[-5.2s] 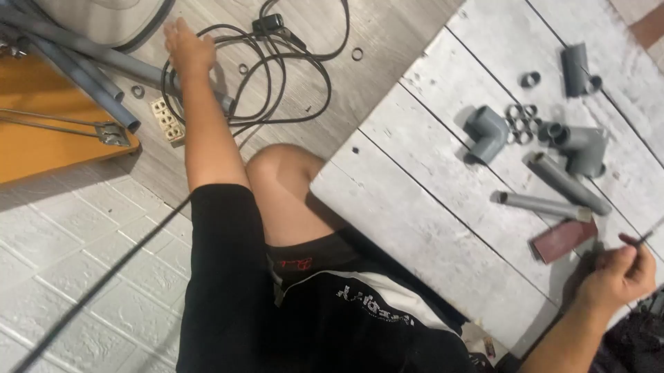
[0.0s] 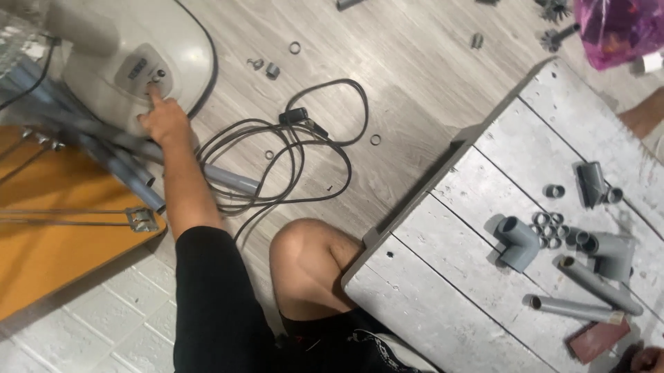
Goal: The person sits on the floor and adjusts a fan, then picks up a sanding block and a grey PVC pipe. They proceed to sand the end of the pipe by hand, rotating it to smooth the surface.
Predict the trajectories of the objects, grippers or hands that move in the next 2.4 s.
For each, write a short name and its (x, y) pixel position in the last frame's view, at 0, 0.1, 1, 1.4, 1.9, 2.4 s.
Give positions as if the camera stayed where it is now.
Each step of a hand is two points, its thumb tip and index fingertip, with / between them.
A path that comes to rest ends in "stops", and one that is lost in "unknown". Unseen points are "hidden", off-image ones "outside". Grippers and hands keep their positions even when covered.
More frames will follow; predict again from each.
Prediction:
left hand: (175, 112)/(167, 102) (176, 106)/(171, 103) (200, 107)/(173, 76) (268, 112)/(269, 91) (446, 191)/(468, 178) (587, 370)/(603, 366)

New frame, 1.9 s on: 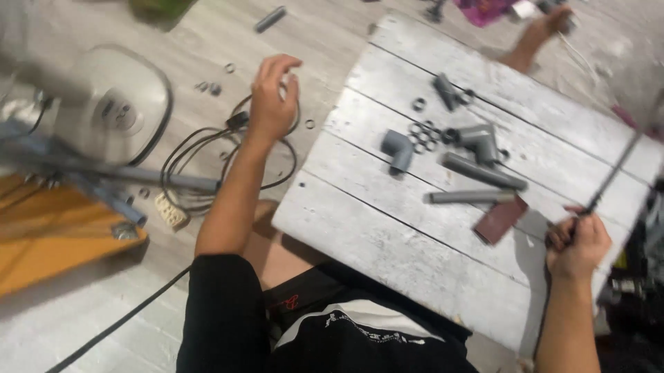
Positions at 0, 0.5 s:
left hand: (295, 86)/(301, 69) (452, 198)/(464, 192)
right hand: (588, 215)/(570, 210) (593, 214)/(556, 207)

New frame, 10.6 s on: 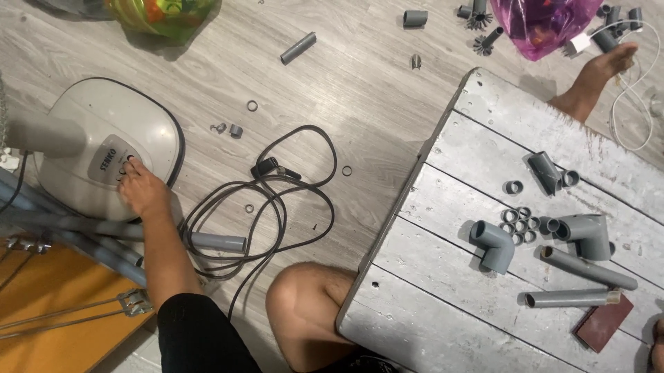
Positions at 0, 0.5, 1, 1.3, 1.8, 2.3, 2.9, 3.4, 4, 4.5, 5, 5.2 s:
grey PVC pipe with angled tip: (572, 298) (572, 298) (572, 298) (572, 298) (536, 301) (556, 265) (540, 237) (543, 230) (540, 238) (532, 238) stops
metal file with black handle: hidden hidden hidden outside outside (645, 332) (622, 309) (626, 304) (600, 302) (599, 297) (617, 299) (616, 298)
left hand: (147, 179)/(129, 159) (149, 175)/(128, 156) (206, 164)/(196, 142) (293, 168)/(293, 144) (546, 343)/(551, 319) (582, 317)/(582, 301) (557, 283)/(558, 264) (558, 284)/(553, 254) (558, 290)/(559, 264) (559, 289)/(557, 262) (556, 286)/(558, 265) (553, 283)/(555, 260)

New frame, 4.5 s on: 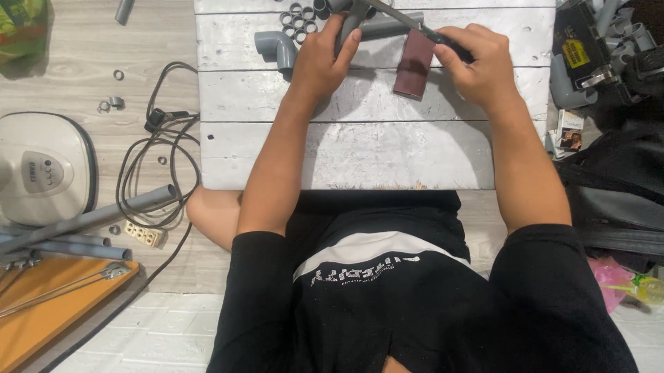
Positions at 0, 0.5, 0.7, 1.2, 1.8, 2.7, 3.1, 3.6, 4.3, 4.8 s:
metal file with black handle: (409, 22) (424, 12) (423, 12) (420, 10) (413, 20) stops

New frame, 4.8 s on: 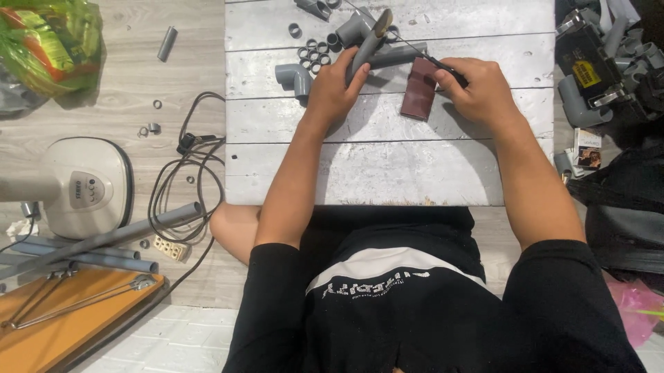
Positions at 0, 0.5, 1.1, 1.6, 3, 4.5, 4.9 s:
metal file with black handle: (413, 48) (414, 49) (390, 34) (393, 35) (415, 37) stops
right hand: (438, 75)/(439, 63) (440, 72)/(440, 64) (437, 72)/(444, 62) (436, 75)/(449, 67) (449, 62)/(449, 51) (444, 66)/(441, 72) (443, 59)/(443, 63)

